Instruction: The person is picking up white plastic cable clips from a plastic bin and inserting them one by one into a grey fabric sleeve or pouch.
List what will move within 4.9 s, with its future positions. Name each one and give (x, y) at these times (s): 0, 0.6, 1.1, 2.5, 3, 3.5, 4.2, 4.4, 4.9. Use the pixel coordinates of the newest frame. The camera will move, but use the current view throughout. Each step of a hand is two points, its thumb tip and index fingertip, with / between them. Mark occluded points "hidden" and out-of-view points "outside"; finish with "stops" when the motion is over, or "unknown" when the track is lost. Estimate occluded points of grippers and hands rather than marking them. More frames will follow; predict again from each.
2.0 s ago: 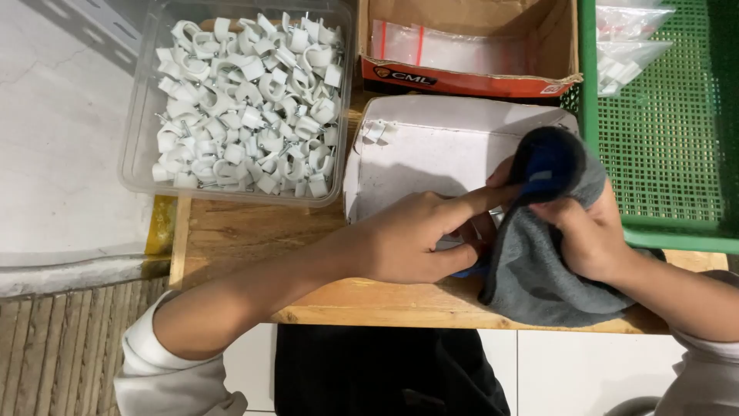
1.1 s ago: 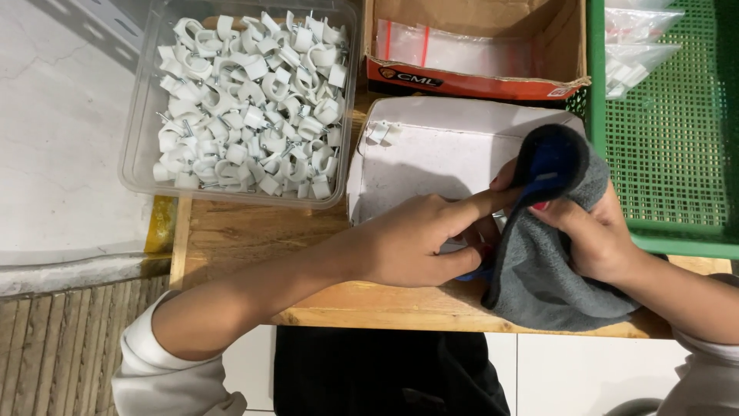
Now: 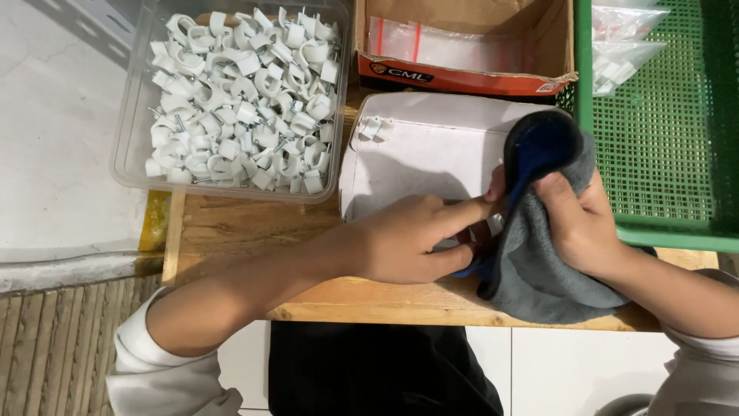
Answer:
grey and blue cloth: (540, 226) (532, 227) (523, 226) (547, 224) (546, 219) (542, 220) stops
white plastic cable clip: hidden hidden hidden (513, 194) (495, 194) (493, 198) (490, 191) (489, 178) (496, 180)
left hand: (466, 250)/(507, 210) (473, 242)/(514, 182) (474, 242)/(490, 213) (480, 228)/(513, 191) (479, 201)/(492, 206) (483, 200)/(494, 200) (475, 191)/(494, 184) (465, 197)/(495, 173) (475, 191)/(490, 175)
right hand: (540, 165)/(502, 188) (522, 167)/(489, 166) (512, 173)/(484, 156) (567, 153)/(502, 149) (571, 147)/(508, 137) (565, 150)/(502, 144) (558, 151)/(502, 147) (561, 152)/(504, 145) (557, 148)/(496, 149)

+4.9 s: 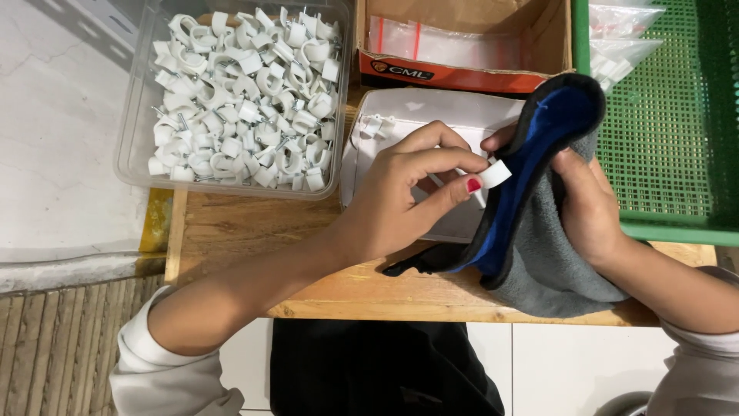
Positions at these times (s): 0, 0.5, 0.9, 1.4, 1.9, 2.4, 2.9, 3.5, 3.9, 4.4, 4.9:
grey and blue cloth: (538, 215) (537, 216) (537, 216) (515, 234) (515, 241) (516, 239) (515, 242) (518, 247) (519, 248) (519, 241) (520, 239)
white plastic cable clip: (494, 174) (476, 147) (465, 142) (488, 165) (494, 175) hidden hidden hidden hidden hidden hidden
left hand: (474, 185)/(489, 169) (467, 163)/(477, 154) (453, 165)/(480, 150) (480, 191)/(489, 183) (477, 200)/(493, 192) (471, 195)/(489, 197) (480, 202)/(487, 199) (483, 203)/(498, 198) (477, 203)/(495, 206) (479, 208)/(490, 200) (481, 216)/(490, 209)
right hand: (554, 142)/(495, 145) (557, 142)/(496, 142) (556, 146)/(493, 143) (501, 183)/(480, 125) (500, 197)/(483, 143) (499, 195)/(477, 155) (508, 185)/(489, 153) (501, 196)/(504, 184) (502, 201)/(490, 175) (513, 187)/(490, 173) (508, 179)/(523, 201)

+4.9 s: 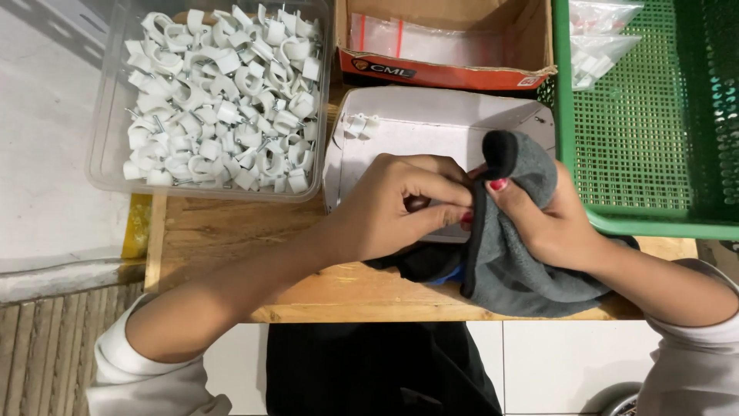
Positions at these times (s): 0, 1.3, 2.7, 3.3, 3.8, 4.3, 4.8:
grey and blue cloth: (508, 237) (507, 215) (502, 234) (495, 243) (495, 239) (507, 234) (521, 228)
white plastic cable clip: hidden (461, 133) (474, 175) (473, 184) (481, 179) (492, 179) (498, 176)
left hand: (468, 215)/(477, 207) (444, 146)/(451, 140) (454, 185)/(476, 176) (464, 196)/(487, 193) (455, 202)/(489, 181) (459, 221)/(490, 187) (463, 253)/(492, 174)
right hand: (495, 176)/(510, 199) (514, 159)/(474, 119) (478, 196)/(473, 128) (487, 198)/(469, 173) (483, 197)/(466, 150) (500, 194)/(474, 172) (517, 181)/(486, 177)

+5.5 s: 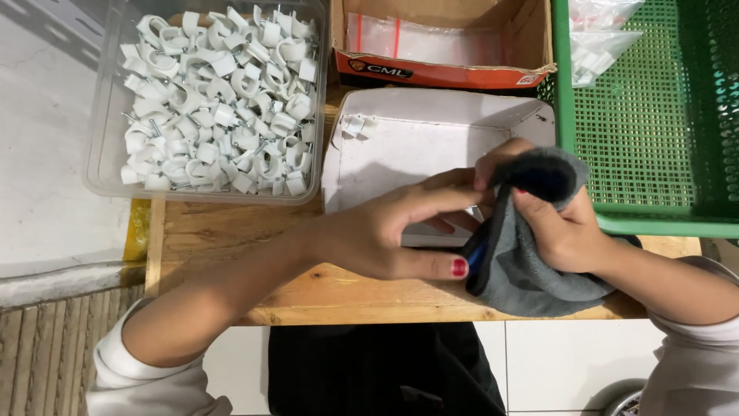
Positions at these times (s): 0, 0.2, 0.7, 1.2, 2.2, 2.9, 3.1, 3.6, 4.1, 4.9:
left hand: (462, 271)/(502, 205) (462, 270)/(501, 192) (461, 262)/(497, 186) (460, 258)/(493, 180) (465, 271)/(497, 205) (462, 263)/(500, 199) (464, 268)/(503, 210) (463, 253)/(497, 187) (463, 264)/(501, 201) (458, 263)/(491, 210)
right hand: (516, 187)/(483, 183) (512, 191)/(486, 177) (505, 189)/(476, 166) (499, 196)/(480, 168) (512, 190)/(485, 191) (505, 200)/(481, 185) (511, 194)/(483, 191) (494, 203)/(472, 164) (498, 213)/(476, 183) (505, 219)/(477, 194)

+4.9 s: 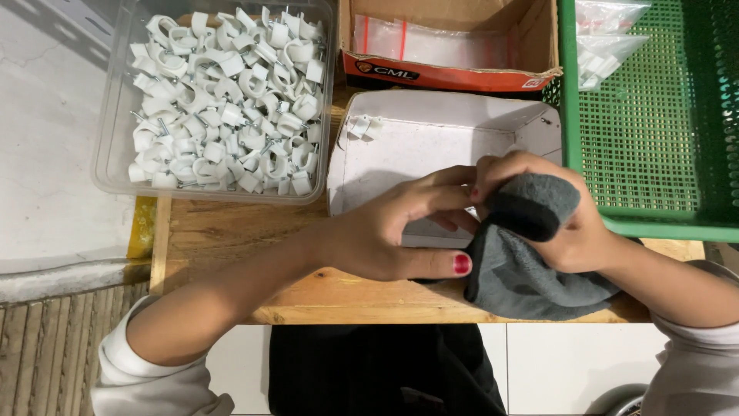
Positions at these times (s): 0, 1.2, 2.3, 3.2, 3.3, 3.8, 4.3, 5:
grey and blue cloth: (520, 250) (530, 235) (516, 241) (519, 238) (520, 241) (521, 245) (521, 247) (519, 237)
white plastic cable clip: hidden (508, 189) hidden (511, 174) (512, 184) (513, 192) (515, 195) (509, 176)
left hand: (463, 263)/(496, 211) (456, 279)/(487, 192) (465, 301)/(516, 193) (441, 236)/(494, 195) (439, 242)/(508, 197) (426, 219)/(509, 202) (428, 233)/(509, 209) (422, 214)/(502, 189)
right hand: (510, 219)/(482, 194) (538, 190)/(497, 148) (519, 193)/(481, 167) (524, 190)/(490, 171) (520, 190)/(494, 177) (524, 204)/(498, 190) (526, 215)/(491, 189) (522, 197)/(507, 202)

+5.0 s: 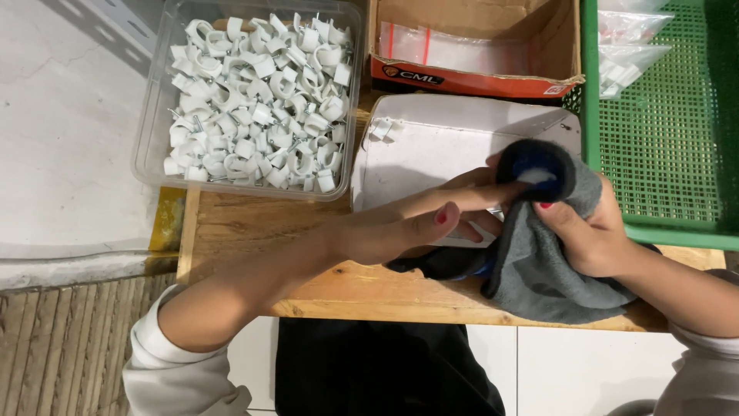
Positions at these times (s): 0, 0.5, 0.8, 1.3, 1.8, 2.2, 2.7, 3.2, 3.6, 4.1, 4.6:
grey and blue cloth: (539, 239) (538, 238) (541, 246) (540, 246) (540, 248) (536, 247) (530, 248) (527, 255) (529, 263) (526, 264) (534, 265)
white plastic cable clip: (536, 177) (531, 176) (533, 192) (536, 193) (538, 193) (533, 188) (503, 199) (507, 218) (509, 233) (502, 228) (508, 229)
left hand: (453, 210)/(526, 191) (449, 199)/(524, 190) (460, 215)/(528, 210) (455, 207)/(531, 206) (450, 183)/(533, 205) (440, 170)/(528, 199) (477, 207)/(502, 203) (491, 201)/(512, 199) (502, 237)/(507, 223) (495, 238)/(491, 235) (497, 245)/(497, 237)
right hand: (544, 201)/(528, 205) (549, 200)/(525, 177) (545, 209)/(511, 193) (542, 205)/(507, 183) (547, 204)/(515, 182) (549, 212)/(517, 162) (538, 227)/(505, 159) (527, 210)/(495, 180) (519, 209)/(503, 213) (518, 225)/(494, 200) (524, 239)/(506, 201)

